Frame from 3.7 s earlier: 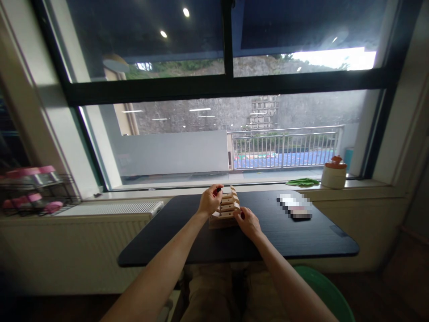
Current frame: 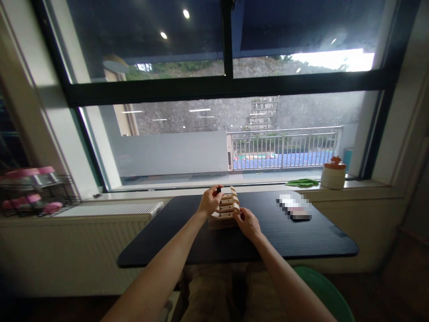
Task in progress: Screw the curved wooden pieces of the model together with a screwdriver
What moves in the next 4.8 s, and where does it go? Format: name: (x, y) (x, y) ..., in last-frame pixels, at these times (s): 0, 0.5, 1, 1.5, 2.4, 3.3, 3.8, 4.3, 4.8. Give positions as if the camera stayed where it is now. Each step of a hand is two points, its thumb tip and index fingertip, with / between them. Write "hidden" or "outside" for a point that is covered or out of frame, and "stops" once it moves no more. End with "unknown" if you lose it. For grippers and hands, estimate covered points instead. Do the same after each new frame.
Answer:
black-handled screwdriver: (219, 192) (218, 199) (219, 199) (216, 199) (218, 194) (224, 201) (226, 204) (225, 202) (220, 217)
left hand: (224, 193)/(225, 187) (222, 190)/(222, 189) (224, 190)/(225, 187) (218, 191)/(219, 188) (223, 196)/(223, 198) (211, 215)/(211, 220) (217, 218)/(221, 213) (214, 209)/(215, 202) (216, 213)/(212, 205)
right hand: (236, 214)/(237, 213) (236, 213)/(237, 213) (236, 213)/(238, 213) (236, 213)/(238, 213) (231, 185)/(229, 178) (224, 199)/(224, 199) (226, 202)/(228, 203) (228, 198)/(227, 202) (223, 218)/(224, 216)

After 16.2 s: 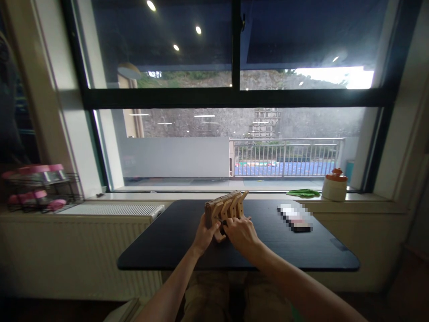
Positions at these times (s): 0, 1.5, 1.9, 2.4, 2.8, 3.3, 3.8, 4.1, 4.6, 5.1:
right hand: (229, 225)/(230, 228) (220, 220)/(220, 218) (222, 224)/(222, 223) (231, 228)/(231, 230) (227, 226)/(230, 232) (228, 227)/(226, 224) (227, 228)/(227, 230) (225, 223)/(227, 232) (230, 226)/(229, 225) (227, 224)/(230, 231)

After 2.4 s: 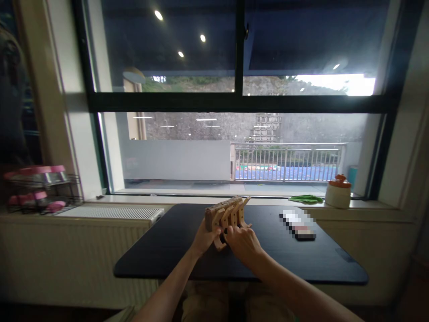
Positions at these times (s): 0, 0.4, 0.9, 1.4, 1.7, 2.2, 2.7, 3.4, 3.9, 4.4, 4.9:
black-handled screwdriver: (224, 234) (225, 235) (225, 235) (224, 236) (226, 234) (225, 235) (226, 235) (233, 234) (236, 233) (224, 239) (225, 242)
left hand: (221, 229)/(217, 216) (221, 230)/(215, 217) (221, 230)/(216, 218) (221, 230)/(215, 218) (220, 231)/(215, 218) (221, 230)/(216, 218) (221, 230)/(215, 218) (218, 226)/(216, 219) (218, 225)/(216, 219) (212, 222)/(216, 219) (208, 212)/(212, 209)
right hand: (233, 235)/(232, 236) (228, 233)/(231, 239) (230, 234)/(228, 230) (229, 235)/(229, 237) (226, 230)/(228, 239) (231, 232)/(231, 232) (229, 231)/(232, 238) (230, 241)/(230, 241) (232, 239)/(232, 233) (219, 242)/(219, 242) (222, 248)/(222, 248)

